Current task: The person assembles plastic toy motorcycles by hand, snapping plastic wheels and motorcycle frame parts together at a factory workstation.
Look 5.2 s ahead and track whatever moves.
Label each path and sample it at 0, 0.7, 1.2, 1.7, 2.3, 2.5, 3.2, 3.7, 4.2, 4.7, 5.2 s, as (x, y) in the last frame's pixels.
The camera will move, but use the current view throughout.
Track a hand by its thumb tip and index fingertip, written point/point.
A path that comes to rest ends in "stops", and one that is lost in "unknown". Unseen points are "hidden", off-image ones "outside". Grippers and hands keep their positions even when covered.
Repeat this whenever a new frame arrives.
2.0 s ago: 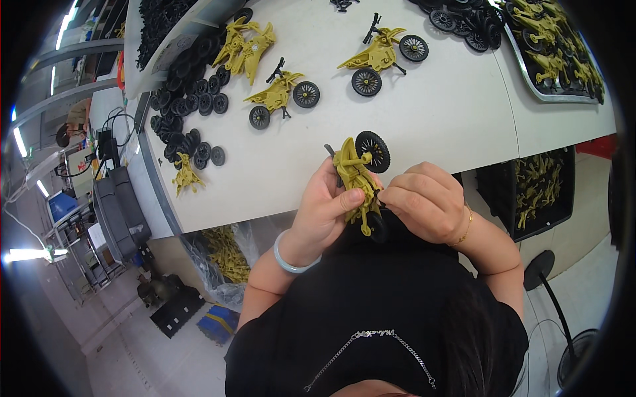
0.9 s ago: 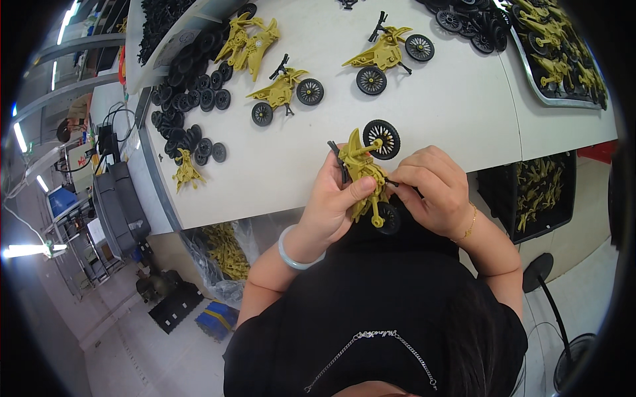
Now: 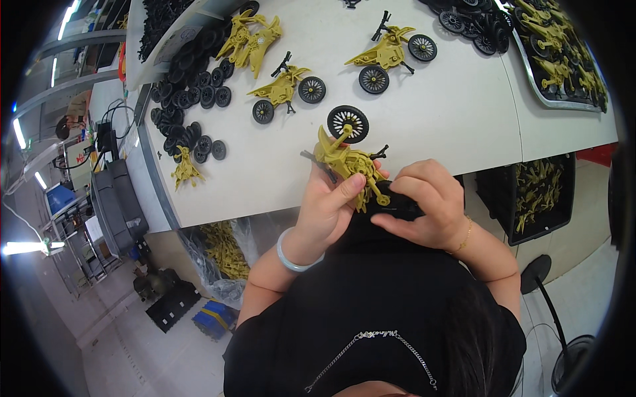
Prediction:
yellow toy motorcycle: (354, 167) (353, 168) (360, 178) (357, 183) (354, 185) (354, 185) (395, 175) (404, 181) hidden hidden hidden
left hand: (359, 178)/(351, 144) (364, 180)/(358, 149) (371, 193)/(366, 160) (365, 196)/(368, 171) (366, 200)/(367, 173) (365, 203)/(368, 172) (372, 194)/(371, 168) (374, 192)/(374, 175) (367, 186)/(370, 168) (339, 162)/(337, 151) (202, 167)/(185, 165)
right hand: (388, 203)/(397, 187) (387, 197)/(390, 191) (396, 187)/(395, 174) (396, 202)/(390, 188) (389, 203)/(385, 194) (388, 208)/(384, 196) (423, 171)/(422, 156) (426, 180)/(424, 163) unknown

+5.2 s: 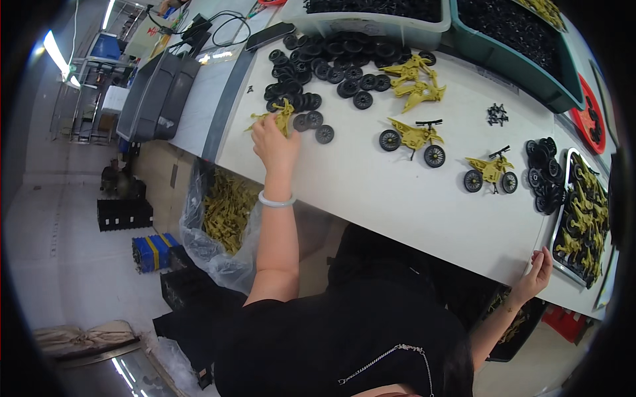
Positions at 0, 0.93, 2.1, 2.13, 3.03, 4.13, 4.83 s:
yellow toy motorcycle: (413, 137) (413, 137) (412, 150) (412, 153) (438, 212) (440, 217) (436, 220)
yellow motorcycle frame half: (281, 117) (366, 175) (409, 150) (409, 154) (438, 214) (440, 220) (434, 222)
left hand: (287, 132)/(274, 118) (355, 193)/(353, 173) (395, 157)/(403, 141) (395, 161)/(402, 145) (423, 223)/(437, 202) (421, 225)/(436, 211) (417, 226)/(435, 210)
right hand: (542, 257)/(543, 248) (513, 238)/(513, 230) (509, 234)/(509, 226) (508, 234)/(508, 226) (441, 229)/(433, 213) (470, 228)/(455, 205) (468, 226)/(452, 212)

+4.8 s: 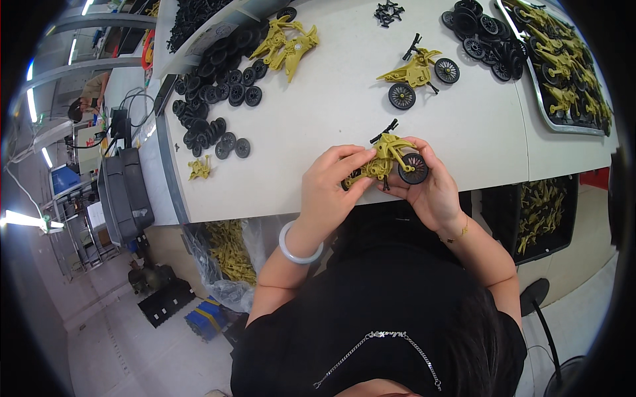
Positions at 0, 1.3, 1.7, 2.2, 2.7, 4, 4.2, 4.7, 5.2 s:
yellow toy motorcycle: (381, 163) (374, 175) (373, 178) (373, 182) (373, 183) (378, 187) stops
left hand: (367, 180)/(373, 153) (382, 194)/(376, 146) (380, 191)/(374, 151) (372, 175)/(376, 159) (379, 181)/(375, 158) (387, 187)/(378, 164) (381, 187)/(375, 163) (385, 197)/(378, 168) (392, 199)/(377, 166)
right hand: (426, 147)/(400, 142) (422, 157)/(390, 149) (397, 203)/(404, 187) (399, 191)/(401, 184) (399, 191)/(398, 181) (397, 181)/(400, 172) (402, 201)/(407, 186) (398, 206)/(401, 197) (410, 208)/(429, 168)

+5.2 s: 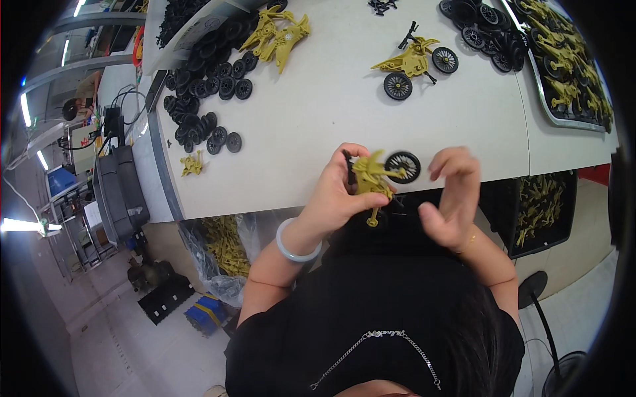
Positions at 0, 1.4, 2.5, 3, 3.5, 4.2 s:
yellow toy motorcycle: (373, 183) (410, 189) (576, 86) hidden hidden hidden
yellow toy motorcycle: (412, 62) (412, 62) (412, 62) (412, 62) (412, 62) (404, 136)
yellow motorcycle frame half: (192, 164) (192, 164) (192, 164) (192, 164) (191, 176) (401, 141)
left hand: (388, 194)/(372, 159) (376, 196)/(381, 176) (357, 189)/(361, 171) (214, 166)/(208, 149) (204, 176)/(193, 170) (402, 159)/(391, 130)
right hand: (406, 204)/(426, 162) (435, 198)/(440, 179) (593, 95)/(587, 89) unknown

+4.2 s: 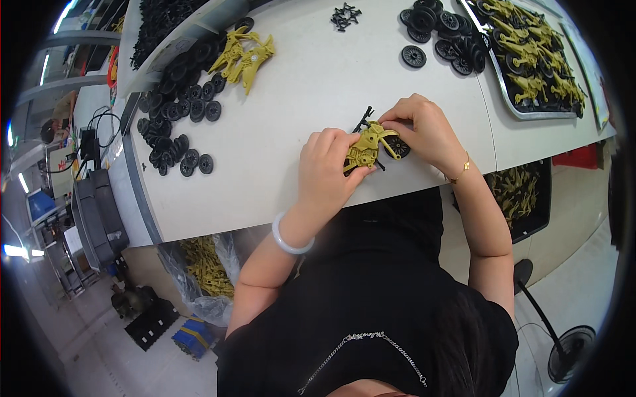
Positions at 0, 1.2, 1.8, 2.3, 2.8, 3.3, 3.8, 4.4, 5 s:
yellow toy motorcycle: (367, 147) (372, 155) (369, 177) (361, 187) (377, 201) (379, 187) (373, 178) (354, 189) (361, 206)
yellow motorcycle frame half: (364, 152) (375, 157) hidden hidden hidden hidden hidden hidden hidden
left hand: (368, 169)/(356, 141) (365, 175)/(356, 150) (360, 191)/(353, 156) (360, 206)/(363, 187) (373, 216)/(368, 193) (363, 209)/(358, 179) (343, 170)/(346, 174) (356, 208)/(366, 181) (361, 227)/(362, 187)
right hand: (389, 126)/(385, 123) (381, 178)/(385, 176) (387, 203)/(383, 192) (385, 213)/(376, 201) (374, 211)/(378, 193) (416, 191)/(413, 171) (399, 151)/(403, 165) (404, 201)/(414, 178) (388, 232)/(385, 223)

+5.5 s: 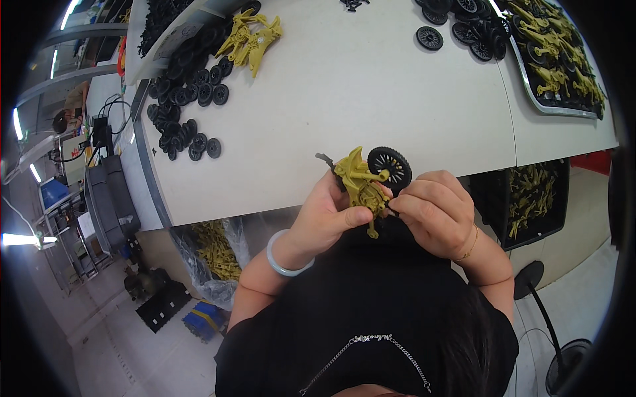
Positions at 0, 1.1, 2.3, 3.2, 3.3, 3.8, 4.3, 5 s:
yellow toy motorcycle: (366, 189) (359, 183) (590, 85) hidden hidden hidden hidden hidden
left hand: (367, 208)/(372, 167) (360, 201)/(354, 168) (338, 155)/(334, 139) (204, 227)/(200, 225) (226, 229)/(219, 229) (237, 206)/(229, 206) (217, 215)/(214, 224) (204, 219)/(198, 224)
right hand: (402, 215)/(397, 197) (378, 201)/(397, 193) unknown

